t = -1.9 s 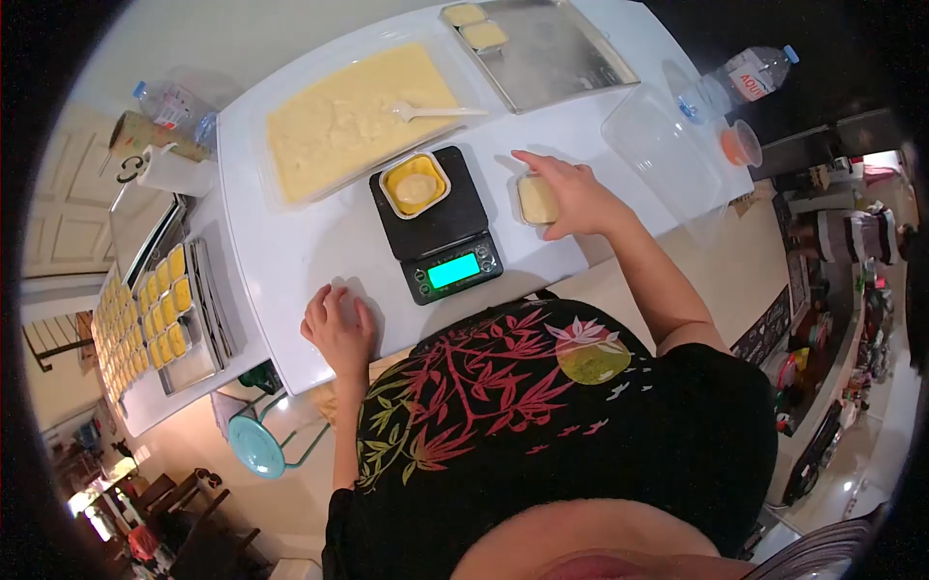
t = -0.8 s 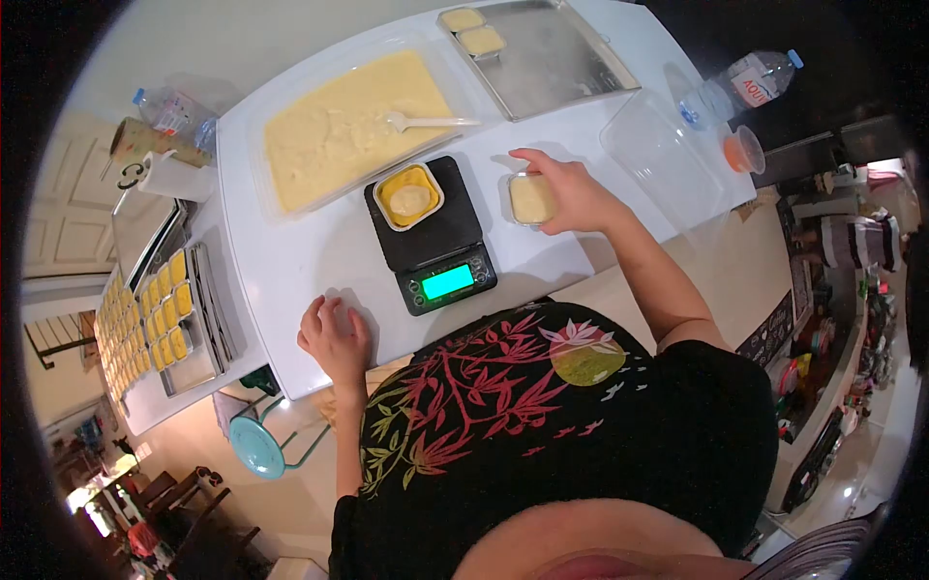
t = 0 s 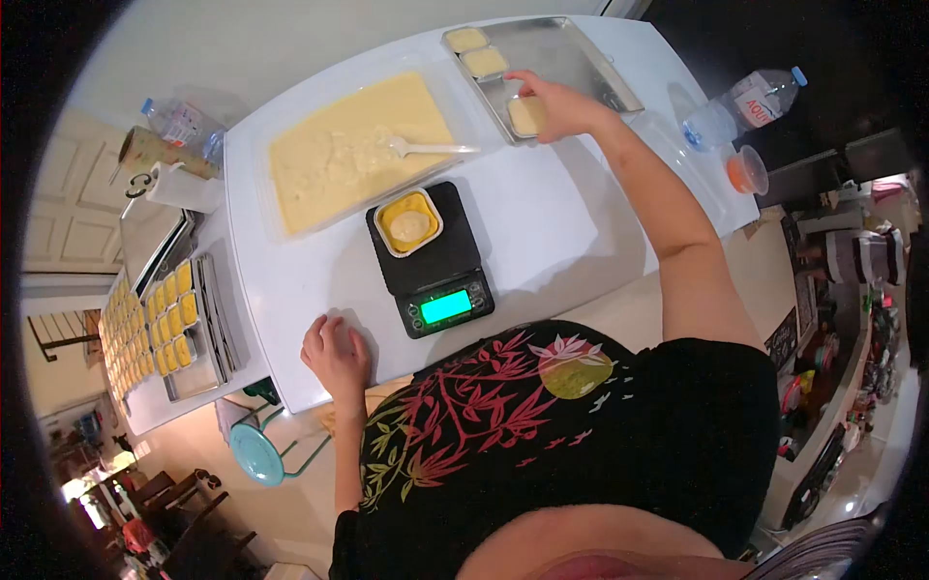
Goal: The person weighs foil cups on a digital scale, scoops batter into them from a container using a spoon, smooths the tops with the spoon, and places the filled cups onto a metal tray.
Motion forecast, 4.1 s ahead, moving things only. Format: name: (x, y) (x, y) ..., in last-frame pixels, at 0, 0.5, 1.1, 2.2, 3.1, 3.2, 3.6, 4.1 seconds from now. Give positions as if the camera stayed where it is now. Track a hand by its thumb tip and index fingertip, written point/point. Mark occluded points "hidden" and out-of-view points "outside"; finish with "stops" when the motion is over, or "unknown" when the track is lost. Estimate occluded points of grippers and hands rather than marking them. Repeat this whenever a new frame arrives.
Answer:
batter-filled foil cup: (483, 62) (483, 62) (492, 62) (537, 240) stops
right hand: (545, 138)/(506, 78) (505, 89)/(508, 37) (491, 84)/(493, 35) (543, 265)/(530, 199) (544, 268)/(521, 203) (542, 270)/(518, 204) (543, 267)/(520, 200) (543, 264)/(521, 195)

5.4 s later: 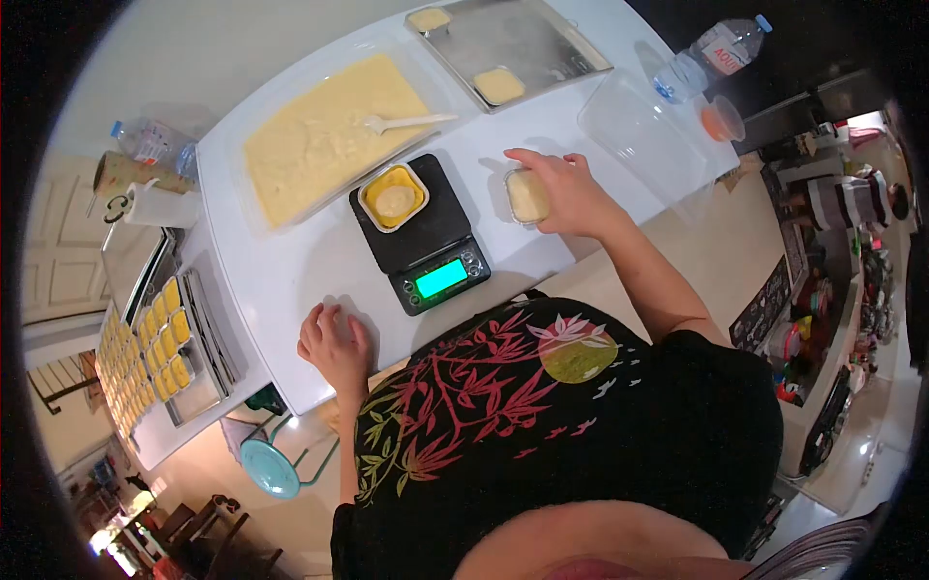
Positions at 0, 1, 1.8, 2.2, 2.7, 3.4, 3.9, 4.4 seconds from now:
batter-filled foil cup: (528, 196) (528, 196) (523, 207) (523, 200) (517, 195) (487, 45) (472, 60) (472, 60)
right hand: (540, 222)/(506, 156) (542, 227)/(516, 159) (541, 233)/(504, 160) (542, 230)/(502, 155) (529, 238)/(501, 152) (500, 69)/(465, 13) (454, 46)/(453, 10) (417, 28)/outside

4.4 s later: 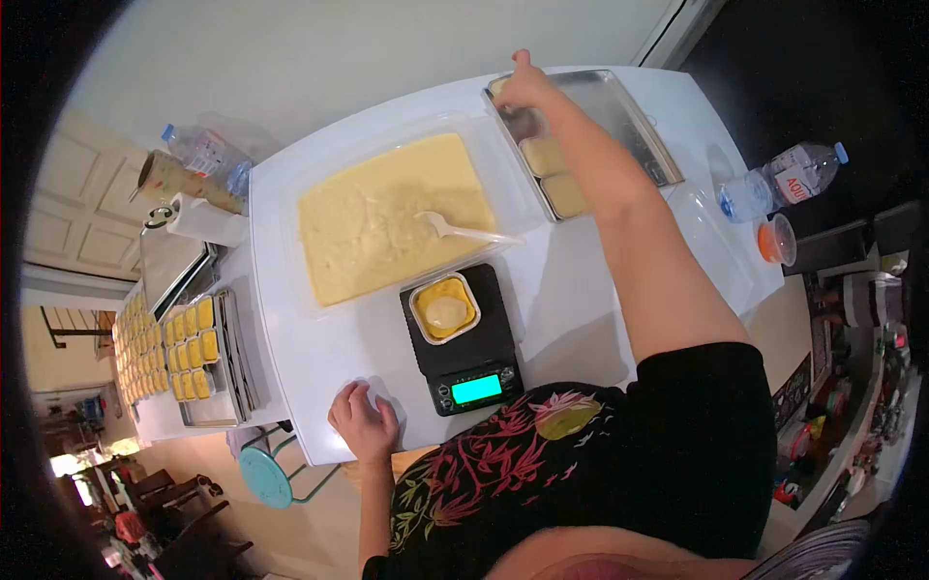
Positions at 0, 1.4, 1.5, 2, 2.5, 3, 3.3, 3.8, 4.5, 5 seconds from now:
batter-filled foil cup: (504, 91) (568, 338) (568, 338) (572, 341) (576, 337) (573, 339) (577, 340) (621, 244) (530, 119) (523, 122)
right hand: (494, 104)/(516, 60) (574, 367)/(566, 297) (575, 366)/(568, 297) (577, 369)/(562, 297) (585, 363)/(565, 296) (585, 369)/(566, 296) (585, 368)/(565, 293) (617, 270)/(610, 180) (500, 103)/(507, 80) (521, 76)/(533, 61)

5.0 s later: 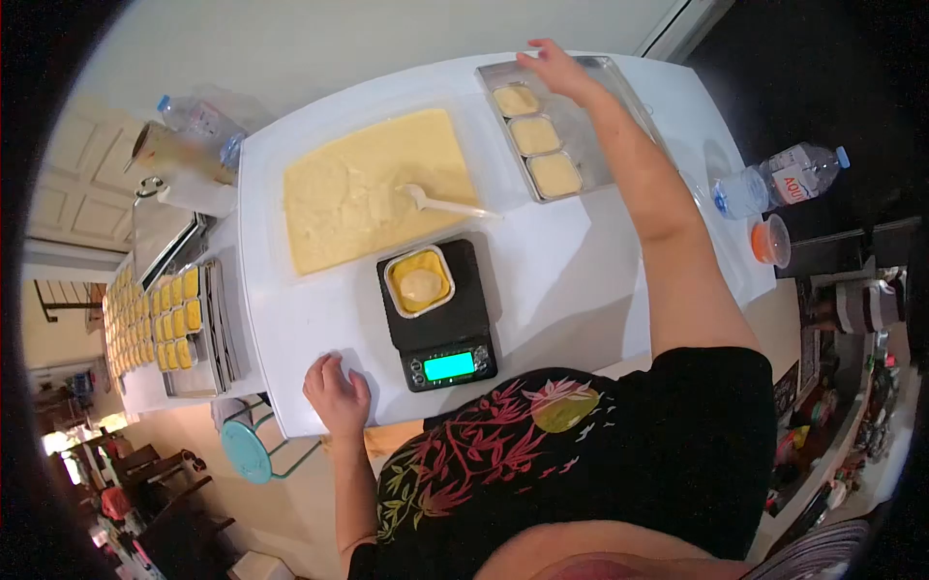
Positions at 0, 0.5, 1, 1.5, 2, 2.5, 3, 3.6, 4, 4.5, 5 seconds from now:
white plastic spoon: (449, 206) (449, 206) (427, 198) (422, 202) (439, 188) (456, 232) (447, 286) (440, 279) (438, 278) (427, 272) (443, 270)
right hand: (515, 56)/(530, 42) (469, 198)/(487, 177) (445, 203)/(449, 190) (438, 208)/(449, 199) (463, 196)/(470, 185) (485, 258)/(486, 246) (480, 311)/(470, 309) (457, 289)/(461, 283) (454, 288)/(462, 280) (443, 282)/(454, 275) (455, 277)/(464, 268)

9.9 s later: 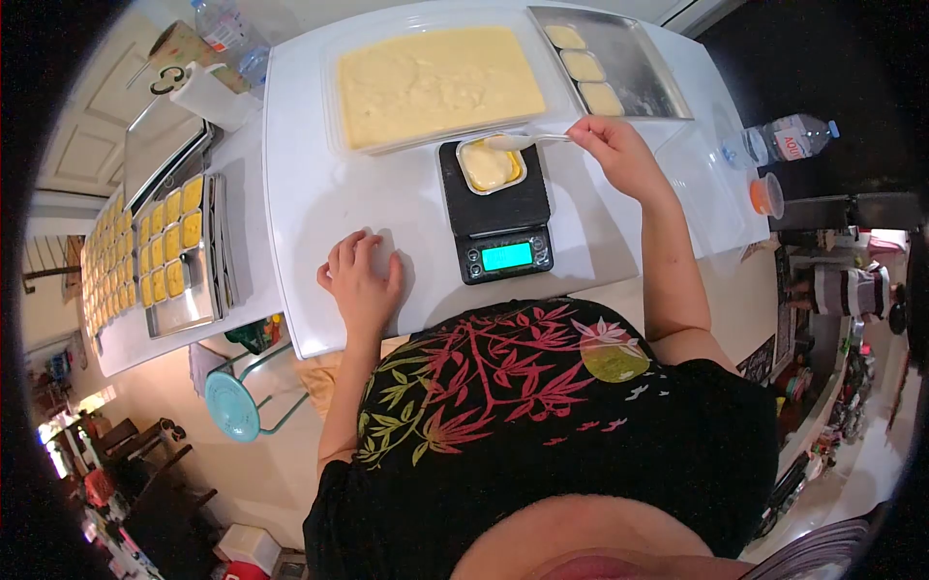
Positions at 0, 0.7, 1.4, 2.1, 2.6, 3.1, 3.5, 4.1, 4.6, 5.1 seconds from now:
white plastic spoon: (534, 139) (541, 147) (541, 143) (535, 150) (536, 156) (526, 165) (517, 166) (518, 153) (534, 146) (509, 87)
left hand: (392, 257)/(377, 240) (444, 174)/(437, 162) (485, 146)/(483, 139) (444, 175)/(435, 170) (332, 284)/(324, 273) (355, 291)/(326, 270) stops
right hand: (572, 134)/(572, 143) (570, 145)/(565, 159) (569, 142)/(563, 157) (572, 148)/(571, 149) (567, 162)/(563, 155) (554, 166)/(553, 164) (545, 159)/(543, 159) (544, 151)/(546, 149) (565, 149)/(566, 144) (523, 88)/(527, 82)

